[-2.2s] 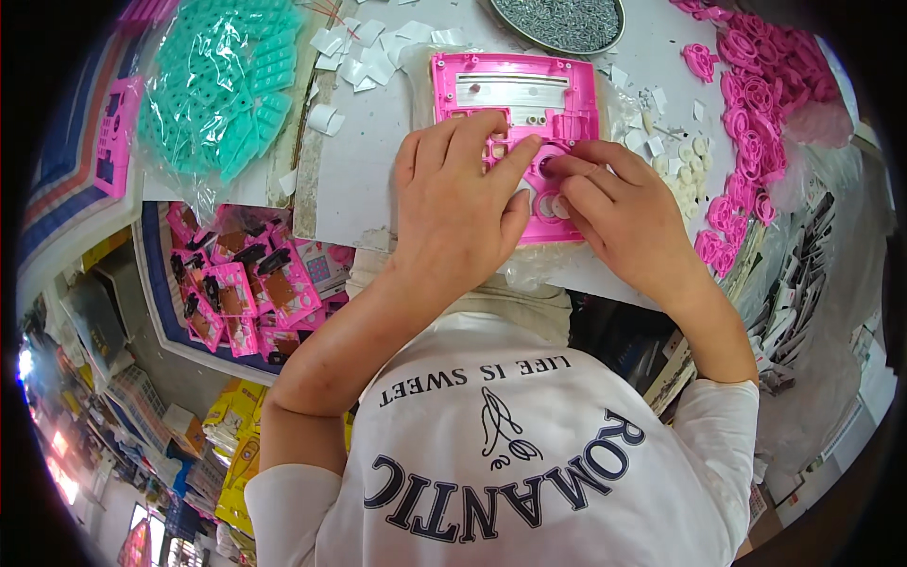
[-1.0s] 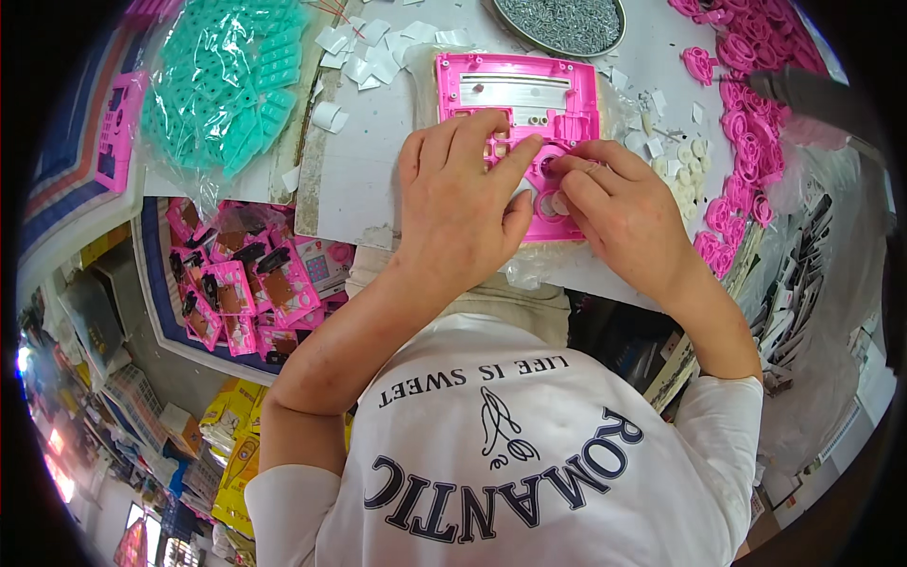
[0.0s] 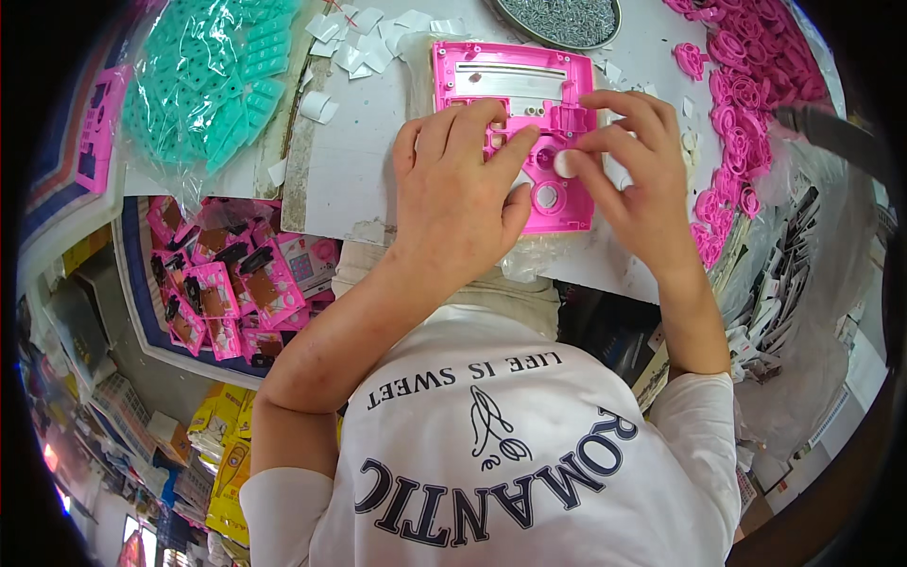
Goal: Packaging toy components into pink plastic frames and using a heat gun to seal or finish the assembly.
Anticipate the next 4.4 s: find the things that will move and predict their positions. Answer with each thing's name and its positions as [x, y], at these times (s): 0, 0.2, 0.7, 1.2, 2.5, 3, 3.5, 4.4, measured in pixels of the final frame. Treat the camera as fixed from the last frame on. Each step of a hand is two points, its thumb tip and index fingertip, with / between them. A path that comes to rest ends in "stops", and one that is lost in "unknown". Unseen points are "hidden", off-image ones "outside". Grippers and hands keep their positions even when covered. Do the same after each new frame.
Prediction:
small white plastic disc: [565, 163] [546, 158] [543, 159] hidden hidden [548, 159] stops
gray electric screwdriver: [839, 137] [839, 137] [839, 137] hidden hidden hidden hidden [825, 284]
left hand: [515, 187]/[536, 136] [515, 188]/[533, 137] [515, 187]/[530, 137] [516, 190]/[528, 141] [502, 206]/[538, 170] [527, 82]/[537, 65] [545, 2]/outside [553, 195]/[556, 177]
right hand: [578, 156]/[587, 146] [559, 151]/[564, 136] [563, 154]/[559, 131] [562, 150]/[557, 121] [668, 230]/[680, 213] [770, 170]/[766, 162] unknown

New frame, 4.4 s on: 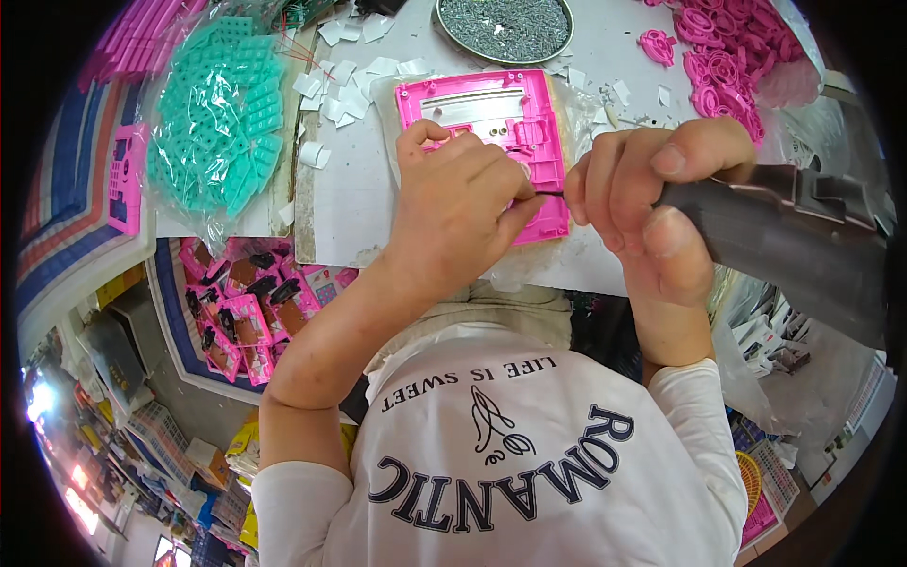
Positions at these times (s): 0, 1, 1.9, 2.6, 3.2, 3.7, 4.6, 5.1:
gray electric screwdriver: [772, 234] [805, 123] hidden hidden hidden hidden hidden hidden
brown circuit board with wires: hidden hidden hidden hidden hidden [391, 146] [331, 203] [402, 263]
left hand: [526, 206]/[525, 189] [275, 108]/[254, 105] [390, 256]/[393, 231] outside unknown
right hand: [657, 217]/[666, 130] [749, 111]/[729, 30] [456, 160]/[449, 123] [455, 278]/[436, 164] [461, 257]/[445, 175] [429, 113]/[453, 106] [440, 186]/[433, 175] [547, 258]/[510, 183]

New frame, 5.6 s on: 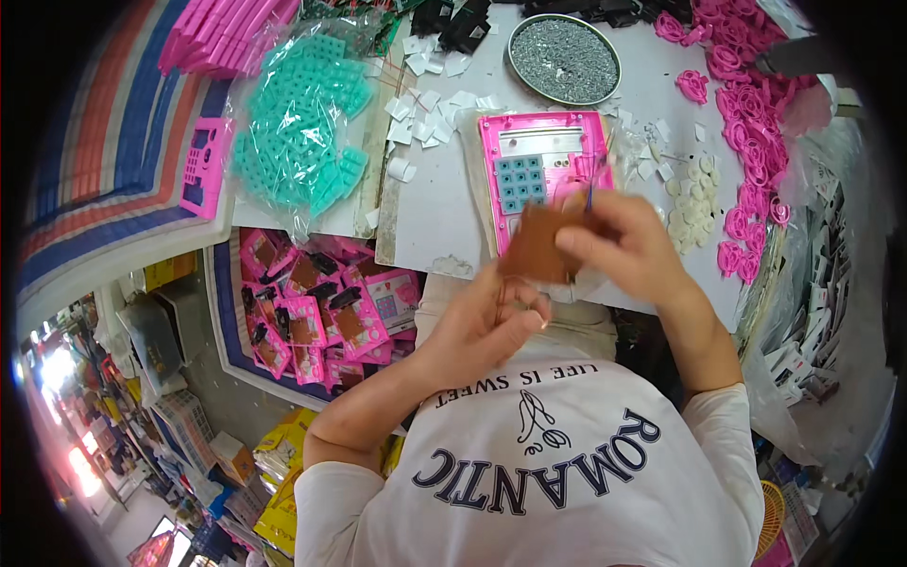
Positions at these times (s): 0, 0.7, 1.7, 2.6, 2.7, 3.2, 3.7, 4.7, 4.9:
gray electric screwdriver: [808, 55] [808, 55] [808, 55] [808, 55] [808, 55] [645, 141] [627, 152] [609, 165] [611, 150]
brown circuit board with wires: [546, 244] [530, 182] [524, 184] [531, 180] [534, 180] [526, 175] stops
left hand: [533, 318]/[538, 247] [537, 338]/[531, 247] [563, 64]/[561, 52] [534, 209]/[533, 205] [535, 210]/[535, 206] [535, 212]/[533, 207] [565, 252]/[522, 148] [552, 229]/[543, 207] [544, 217]/[544, 208]
right hand: [562, 245]/[551, 221] [536, 171]/[536, 149] [546, 254]/[530, 192] [770, 224]/[777, 172] [815, 129]/[808, 100] [579, 188]/[566, 101] [570, 190]/[560, 123] [572, 199]/[551, 126] [580, 186]/[561, 110]

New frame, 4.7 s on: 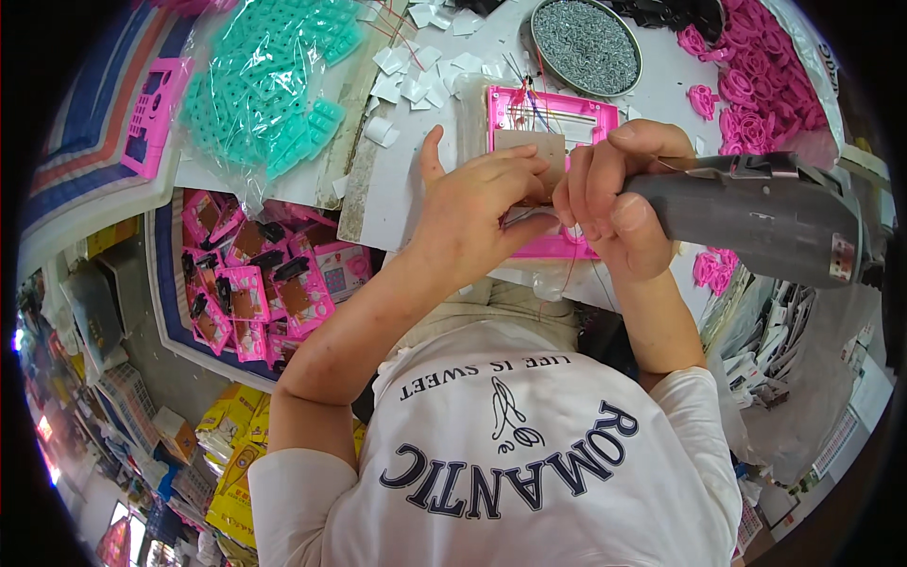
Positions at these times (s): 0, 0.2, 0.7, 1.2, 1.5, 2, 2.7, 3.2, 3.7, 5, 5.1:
gray electric screwdriver: [730, 215] [733, 199] [731, 213] [712, 227] [682, 269] [848, 251] [844, 266] [853, 224] [863, 273] [742, 161] [730, 170]
left hand: [545, 222]/[539, 196] [539, 208]/[540, 198] [532, 203]/[538, 195] [540, 240]/[535, 117] [532, 238]/[537, 127] [603, 38]/[601, 42] [607, 26]/[593, 23] [592, 25]/[578, 22] [588, 166]/[593, 156] [505, 203]/[493, 208] [511, 192]/[505, 192]
right hand: [623, 213]/[607, 122] [634, 199]/[621, 107] [649, 214]/[629, 120] [591, 221]/[594, 166] [526, 241]/[546, 198] [777, 260]/[774, 163] [759, 239]/[750, 157] [752, 180]/[738, 115] [787, 241]/[781, 164] [606, 134]/[610, 108] [576, 136]/[594, 122]

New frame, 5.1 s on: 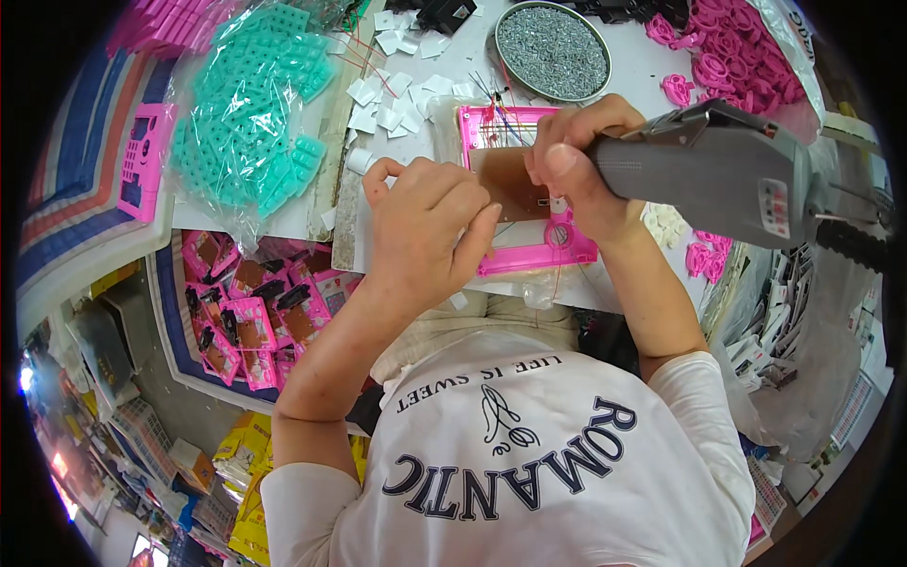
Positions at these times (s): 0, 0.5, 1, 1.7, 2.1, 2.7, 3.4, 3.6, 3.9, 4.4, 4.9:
gray electric screwdriver: [694, 167] [733, 206] [675, 190] [702, 199] [611, 129] [797, 95] [834, 146] stops
left hand: [491, 209]/[484, 210] [502, 214]/[497, 212] [491, 220]/[479, 219] [470, 214]/[467, 207] [423, 198]/[404, 229] [554, 5]/outside [482, 257]/[481, 244] [501, 234]/[503, 221] [493, 241]/[494, 226] [497, 227]/[498, 216] [478, 230]/[476, 219]
right hand: [544, 149]/[561, 133] [646, 223]/[610, 113] [577, 220]/[551, 125] [604, 210]/[577, 124] [479, 149]/[499, 126] [724, 89]/[715, 19] [530, 224]/[530, 214] [530, 215]/[529, 203] [526, 220]/[527, 211] stops

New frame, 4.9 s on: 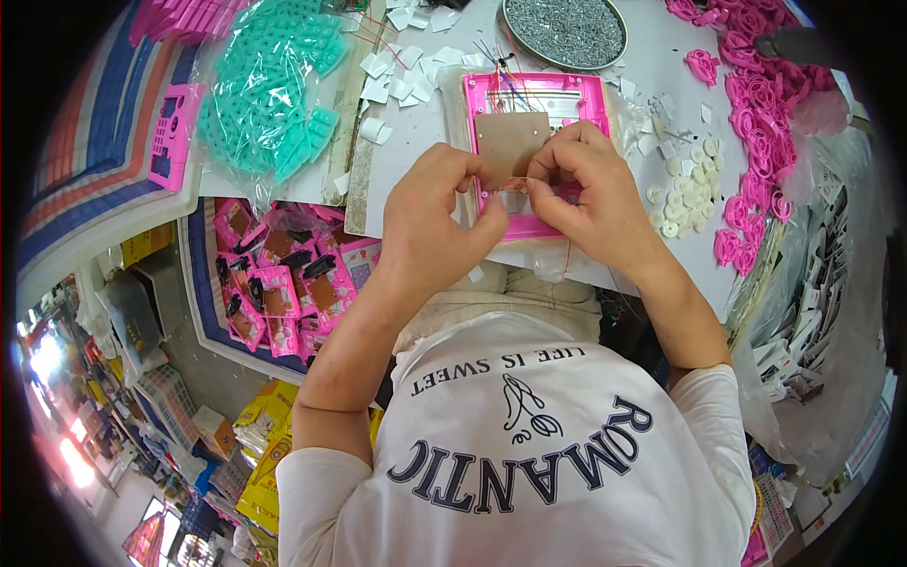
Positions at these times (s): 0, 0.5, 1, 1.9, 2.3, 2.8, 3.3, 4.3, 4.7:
left hand: [485, 196]/[482, 185] [504, 202]/[503, 194] [498, 187]/[502, 184] [504, 187]/[504, 170] [467, 236]/[458, 229] [459, 160]/[468, 169] [506, 193]/[502, 178] [584, 138]/[588, 95] [472, 210]/[482, 191]
right hand: [535, 189]/[540, 180] [528, 201]/[518, 176] [523, 214]/[520, 199] [533, 228]/[521, 206] [537, 236]/[518, 203] [525, 253]/[512, 210] [532, 232]/[521, 195] [559, 265]/[563, 248] [593, 236]/[597, 221]

